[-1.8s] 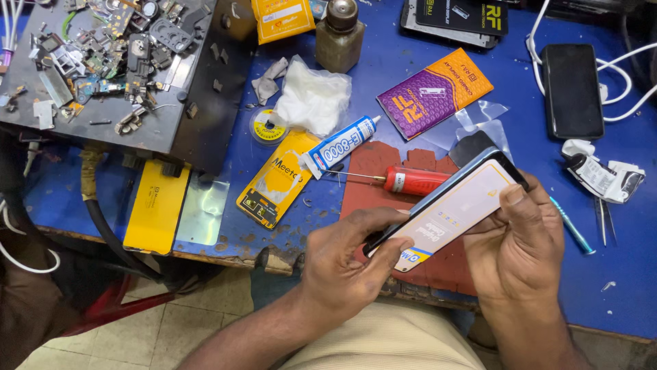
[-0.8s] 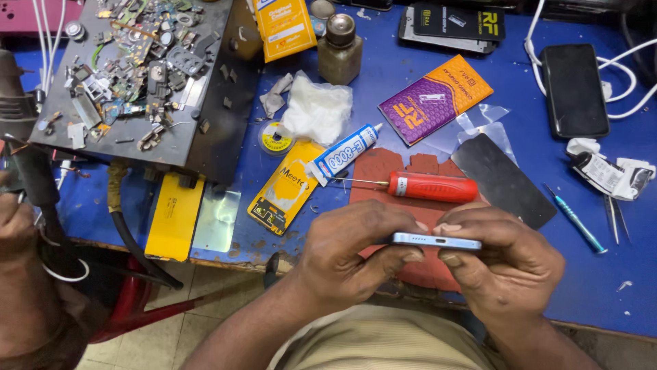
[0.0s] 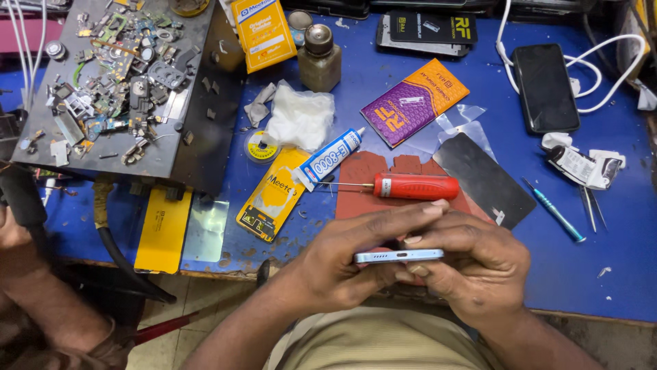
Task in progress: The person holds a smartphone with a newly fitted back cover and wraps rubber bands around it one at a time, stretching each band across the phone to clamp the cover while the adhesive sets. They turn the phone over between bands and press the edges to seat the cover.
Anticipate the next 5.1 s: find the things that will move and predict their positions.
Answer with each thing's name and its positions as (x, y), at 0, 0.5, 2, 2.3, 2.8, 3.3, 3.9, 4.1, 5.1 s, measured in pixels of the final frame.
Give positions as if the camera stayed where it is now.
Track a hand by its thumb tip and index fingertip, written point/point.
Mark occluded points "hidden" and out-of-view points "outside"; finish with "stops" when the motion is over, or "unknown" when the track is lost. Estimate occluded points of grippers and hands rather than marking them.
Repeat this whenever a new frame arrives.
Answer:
light blue smartphone: (399, 257) (396, 241) (404, 250) (408, 242) (408, 238) (410, 237) (402, 241) (411, 228) (433, 197)
left hand: (406, 270)/(427, 210) (405, 259)/(423, 203) (405, 256)/(433, 203) (405, 251)/(425, 189) (405, 247)/(435, 192) (417, 251)/(439, 198) (413, 254)/(434, 198) (410, 262)/(413, 186) (382, 201)/(370, 175)
right hand: (424, 265)/(417, 243) (432, 238)/(419, 224) (426, 253)/(426, 231) (436, 254)/(429, 225) (438, 239)/(427, 223) (433, 240)/(431, 222) (422, 251)/(422, 224) (448, 226)/(446, 210) (493, 204)/(490, 200)

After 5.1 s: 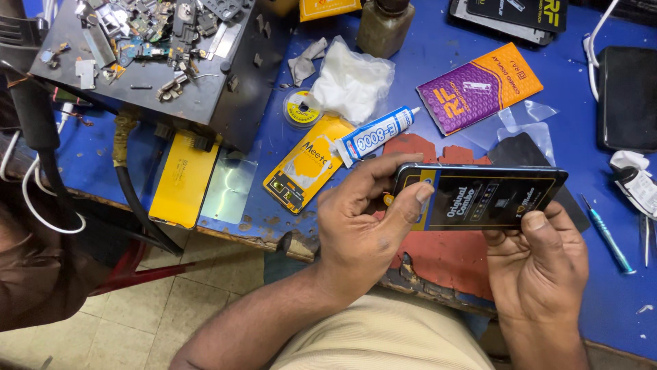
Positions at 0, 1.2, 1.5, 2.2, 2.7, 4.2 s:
light blue smartphone: (474, 197) (446, 224) (436, 217) (440, 213) (472, 226) (455, 232)
left hand: (424, 192)/(415, 162) (377, 223)/(393, 206) (385, 231)/(394, 212) (391, 229)/(402, 206) (455, 223)/(458, 209) (454, 264)/(479, 189)
right hand: (533, 215)/(529, 210) (493, 244)/(509, 221) (489, 221)/(509, 207) (487, 218)/(501, 205) (463, 238)/(473, 223) (484, 246)/(490, 219)

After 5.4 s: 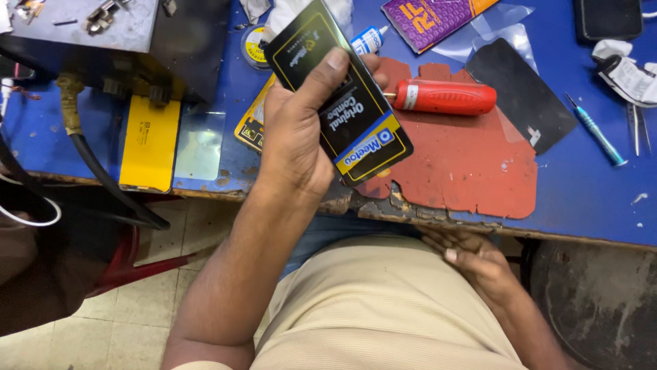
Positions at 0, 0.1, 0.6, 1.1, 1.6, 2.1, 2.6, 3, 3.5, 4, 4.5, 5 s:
light blue smartphone: (339, 92) (333, 94) (228, 126) (129, 202) (167, 200) (211, 180) (317, 152) (422, 165) (410, 179) (415, 204) (431, 195) (437, 195)
green rubber band: hidden hidden hidden (416, 222) (415, 215) (414, 206) (510, 137) (480, 161) (502, 176) (450, 180) (463, 176) (470, 178)
red rubber band: hidden hidden hidden (328, 232) (371, 227) (407, 223) (468, 151) stops
bunch of red rubber bands: hidden hidden hidden (321, 233) (360, 230) (397, 227) (452, 148) stops
wooden workbench drawer: hidden hidden (451, 212) (435, 243) (404, 250) stops
left hand: (339, 56)/(358, 58) (325, 57)/(342, 53) (226, 107)/(231, 90) (161, 197)/(151, 172) (206, 191)/(203, 178) (253, 175)/(249, 157) (360, 165)/(357, 138) (436, 189)/(443, 141) (432, 206)/(436, 169) (425, 216)/(426, 200) (418, 196)/(423, 183) (427, 199)/(427, 184)
right hand: (449, 256)/(431, 223) (448, 247)/(427, 216) (428, 238)/(410, 210) (448, 273)/(440, 247) (355, 251)/(357, 222) (443, 258)/(426, 219) (518, 144)/(532, 128) (504, 158)/(521, 136) (556, 183)/(535, 192) (447, 211)/(454, 185) (456, 203)/(460, 179) (462, 206)/(466, 181)

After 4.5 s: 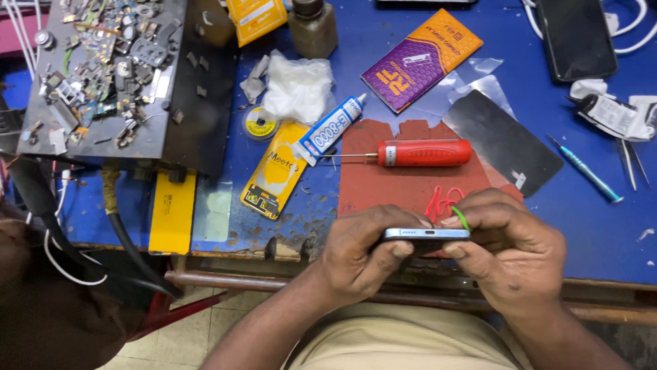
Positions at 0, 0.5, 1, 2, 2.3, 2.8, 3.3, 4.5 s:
light blue smartphone: (426, 239) (432, 240) (415, 233) (381, 193) (378, 189) (380, 182) (413, 218) (422, 208)
green rubber band: (460, 217) (466, 219) (441, 234) (412, 191) (399, 186) (384, 177) (411, 209) (421, 205)
left hand: (409, 244)/(416, 229) (418, 248)/(420, 230) (407, 237)/(404, 223) (348, 149)/(375, 143) (335, 147)/(359, 145) (321, 163)/(329, 144) (363, 220)/(357, 202) (378, 213)/(372, 194)
right hand: (454, 245)/(456, 220) (459, 249)/(461, 223) (430, 266)/(436, 196) (428, 254)/(422, 247) (436, 247)/(434, 197) (426, 224)/(431, 199) (458, 226)/(461, 201) (470, 196)/(469, 183)

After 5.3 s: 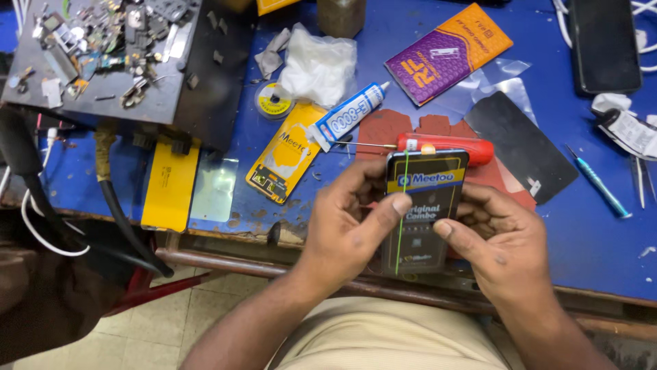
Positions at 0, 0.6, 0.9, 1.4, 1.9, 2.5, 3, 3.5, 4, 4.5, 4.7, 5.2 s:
light blue smartphone: (422, 211) (428, 218) (432, 214) (442, 209) (415, 223) (418, 222) (424, 224) (433, 219) (444, 223) (428, 224) (405, 206) (350, 210)
green rubber band: (401, 213) (408, 222) (412, 220) (415, 219) (389, 223) (396, 225) (401, 222) (410, 217) (407, 224) (403, 232) (386, 217) (337, 217)
left hand: (405, 202)/(401, 179) (409, 203)/(408, 180) (402, 206)/(418, 182) (408, 212)/(422, 190) (378, 214)/(386, 197) (389, 225)/(395, 203) (394, 224)/(401, 204) (418, 230)/(417, 209) (403, 221)/(416, 210) (435, 247)/(446, 163) (419, 219)/(431, 165) (371, 199)/(381, 171)
right hand: (444, 228)/(448, 189) (448, 238)/(451, 201) (456, 234)/(458, 198) (454, 229)/(456, 199) (445, 227)/(449, 197) (449, 225)/(450, 197) (451, 224)/(455, 200) (460, 224)/(462, 198) (451, 230)/(461, 205) (447, 225)/(452, 201) (464, 213)/(479, 171) (474, 216)/(481, 205)

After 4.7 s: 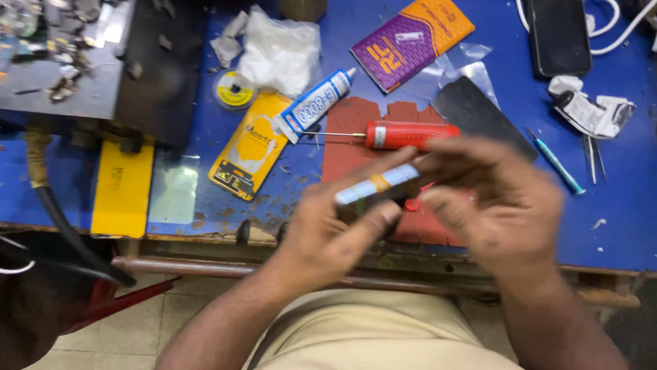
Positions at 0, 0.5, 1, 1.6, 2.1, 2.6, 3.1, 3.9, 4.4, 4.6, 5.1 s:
light blue smartphone: (378, 195) (322, 202) (334, 203) (397, 215) (381, 227) (379, 215) (376, 188) (369, 187) (398, 189) (395, 199) (383, 191)
green rubber band: (359, 208) (309, 211) (322, 214) (380, 209) (364, 226) (360, 212) (353, 180) (354, 197) (328, 158) hidden hidden
red rubber band: hidden (437, 192) (435, 188) (435, 180) (467, 185) (414, 218) (399, 215) (394, 185) (341, 158) hidden hidden
left hand: (392, 208)/(402, 153) (343, 190)/(352, 161) (355, 198)/(366, 167) (406, 222)/(422, 198) (400, 217)/(399, 202) (404, 222)/(390, 211) (397, 190)/(373, 172) (378, 153)/(363, 146) (359, 183)/(351, 135) (354, 192)/(355, 159) (361, 185)/(355, 161)
right hand: (435, 198)/(448, 157) (445, 200)/(450, 189) (437, 208)/(442, 201) (463, 183)/(451, 195) (459, 218)/(458, 141) (410, 297)/(401, 148) (387, 276)/(381, 193) (430, 233)/(425, 178) (420, 214)/(431, 192) (420, 219)/(428, 198) (419, 225)/(417, 191)

